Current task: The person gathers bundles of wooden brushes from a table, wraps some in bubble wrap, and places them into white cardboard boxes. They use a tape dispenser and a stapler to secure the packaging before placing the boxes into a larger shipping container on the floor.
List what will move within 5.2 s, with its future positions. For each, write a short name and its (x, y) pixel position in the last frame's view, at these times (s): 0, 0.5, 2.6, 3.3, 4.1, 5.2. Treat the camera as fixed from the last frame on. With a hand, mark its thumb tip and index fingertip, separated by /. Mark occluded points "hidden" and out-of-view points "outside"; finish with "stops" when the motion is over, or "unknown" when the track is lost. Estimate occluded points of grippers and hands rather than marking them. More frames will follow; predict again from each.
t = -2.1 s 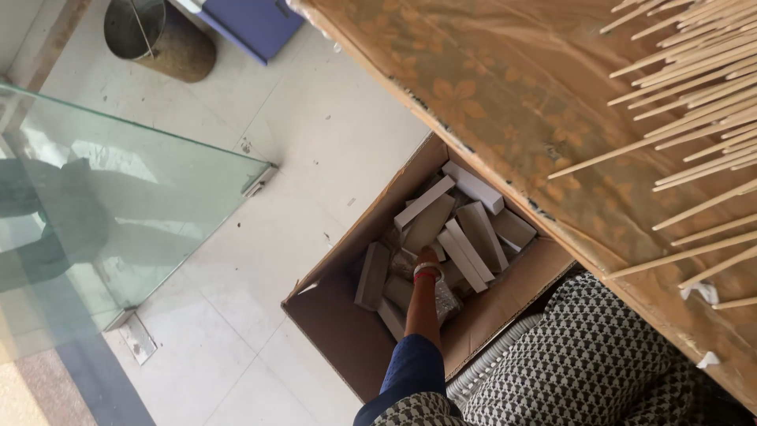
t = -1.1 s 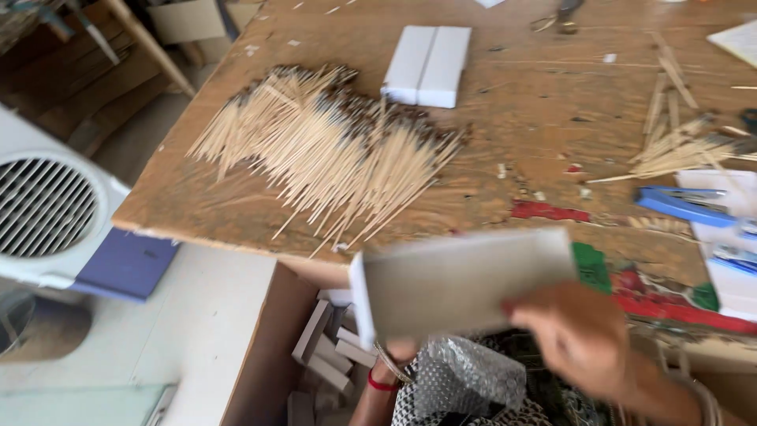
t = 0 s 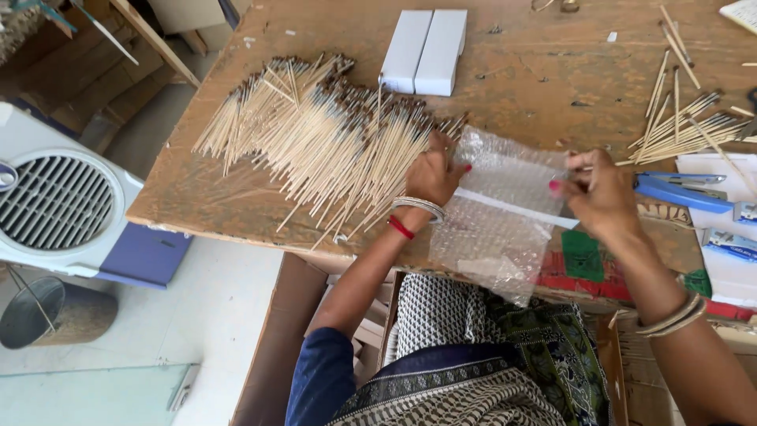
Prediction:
bubble wrap sheet: (499, 213) (495, 233) (549, 208) stops
white paper slip: (724, 225) (724, 225) (724, 225) (724, 225) outside (556, 202)
left hand: (467, 165)/(449, 143) (474, 183)/(485, 180) unknown
right hand: (558, 181)/(570, 172) (542, 197)/(533, 189) outside outside outside (604, 216)/(600, 209)

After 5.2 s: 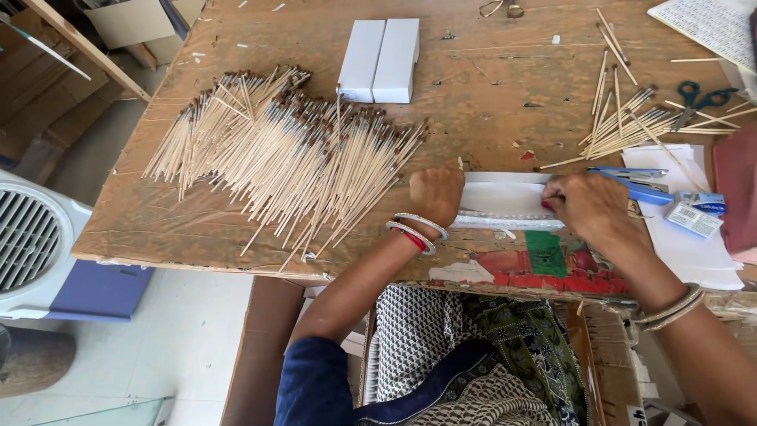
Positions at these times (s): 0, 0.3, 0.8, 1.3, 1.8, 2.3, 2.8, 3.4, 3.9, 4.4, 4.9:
white paper slip: (503, 195) (522, 195) (524, 193) (537, 187) stops
small blue staple box: (692, 219) (692, 219) (665, 189) (512, 182) stops
bundle of wooden brushes: hidden hidden hidden (356, 162) (354, 149) (368, 66) (380, 151) (387, 215) (516, 357) (508, 393) (515, 336)
left hand: (452, 181)/(453, 186) (486, 195)/(488, 196) (483, 198)/(487, 195) (396, 183)/(350, 144) (359, 151)/(344, 138) (372, 117)/(362, 100) (403, 186)/(401, 177) (425, 255)/(424, 222) (482, 364)/(488, 312) (519, 361)/(526, 340) (472, 329)/(475, 324)
right hand: (552, 203)/(548, 196) (554, 203)/(549, 194) (670, 207)/(666, 183) (560, 234)/(562, 222) (544, 262)/(540, 248) (388, 153)/(400, 107) (349, 182)/(370, 128) (365, 255)/(374, 201) (495, 361)/(495, 350) (483, 389)/(489, 350) (486, 366)/(486, 349)

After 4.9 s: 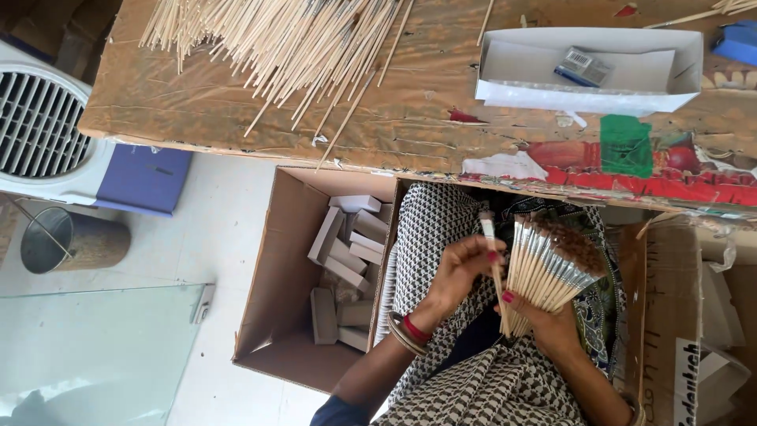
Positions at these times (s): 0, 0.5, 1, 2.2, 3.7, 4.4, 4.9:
bundle of wooden brushes: (493, 263) (468, 265) (474, 255) (484, 253) stops
left hand: (497, 259)/(501, 254) (472, 229)/(480, 249) (487, 229)/(502, 236) (503, 239)/(503, 247) (511, 241)/(510, 243) (507, 238)/(494, 237) (509, 237)/(506, 234)
right hand: (510, 298)/(511, 281) (508, 299)/(507, 285) (512, 296)/(511, 283) (516, 291)/(519, 275) (513, 291)/(515, 282) (521, 291)/(531, 288) (521, 291)/(520, 288)

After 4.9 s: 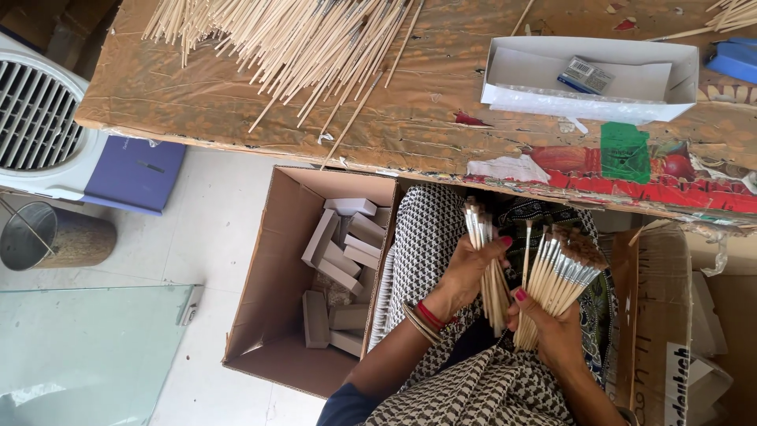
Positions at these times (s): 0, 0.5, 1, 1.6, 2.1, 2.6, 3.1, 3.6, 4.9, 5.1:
bundle of wooden brushes: (556, 279) (557, 280) (555, 277) (555, 279) (555, 304) (559, 290) (543, 260) (737, 180) (544, 277) (542, 275)
bundle of wooden brushes: (487, 260) (490, 262) (495, 262) (496, 264) (482, 276) (488, 279) (488, 265) (470, 258) (468, 267) (465, 266)
left hand: (513, 241)/(509, 239) (517, 246)/(512, 239) (521, 245)/(519, 237) (530, 258)/(527, 249) (508, 267)/(510, 261) (518, 277)/(511, 268) (518, 271)/(507, 264) (493, 260)/(485, 254) (482, 254)/(470, 251) (482, 246)/(477, 235)
right hand: (522, 296)/(521, 293) (524, 296)/(512, 293) (521, 293)/(510, 291) (520, 297)/(512, 292) (518, 324)/(515, 315) (525, 308)/(537, 299) (515, 284)/(517, 275) (657, 204)/(652, 192) (508, 305)/(500, 303) (508, 303)/(500, 299)

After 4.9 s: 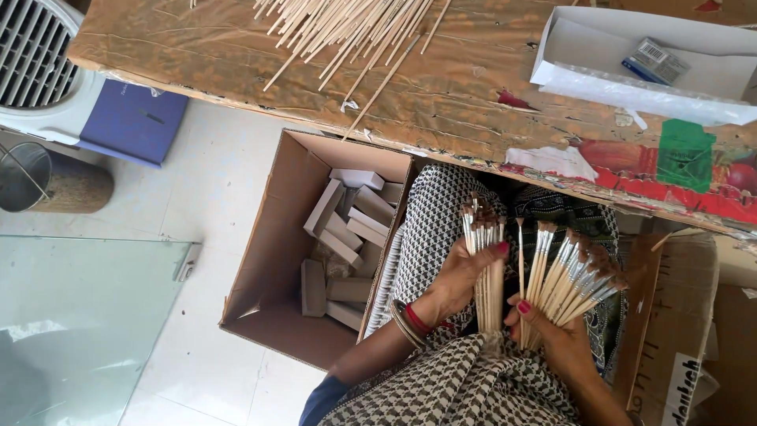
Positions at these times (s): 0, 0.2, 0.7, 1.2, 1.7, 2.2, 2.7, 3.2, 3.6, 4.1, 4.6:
bundle of wooden brushes: (486, 263) (487, 264) (497, 262) (504, 266) (510, 270) (503, 268) (500, 269) (501, 265) (500, 266) (514, 270) (519, 274)
left hand: (503, 252)/(489, 246) (509, 245)/(504, 232) (527, 259)/(510, 246) (535, 260)/(519, 240) (533, 262)/(509, 239) (534, 257)/(515, 241) (537, 260)/(527, 249) (530, 254)/(504, 233) (532, 257)/(526, 240) (545, 266)/(543, 248) (553, 272)/(552, 248)
right hand: (525, 307)/(515, 303) (525, 305)/(515, 300) (523, 302)/(520, 297) (529, 299)/(521, 293) (531, 304)/(521, 303) (537, 306)/(520, 303) (536, 305)/(523, 290) (542, 302)/(530, 297) (538, 304)/(525, 305) (541, 307)/(524, 313) (544, 307)/(522, 330)

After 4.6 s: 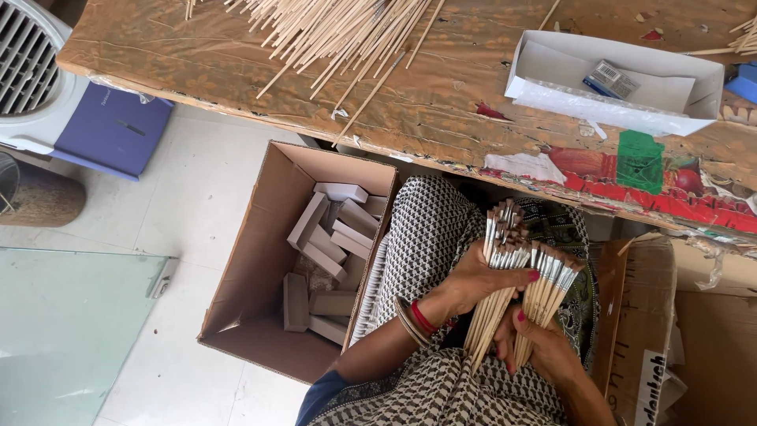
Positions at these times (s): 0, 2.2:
bundle of wooden brushes: (498, 278) (267, 184)
left hand: (529, 275)/(528, 253) (335, 171)/(314, 171)

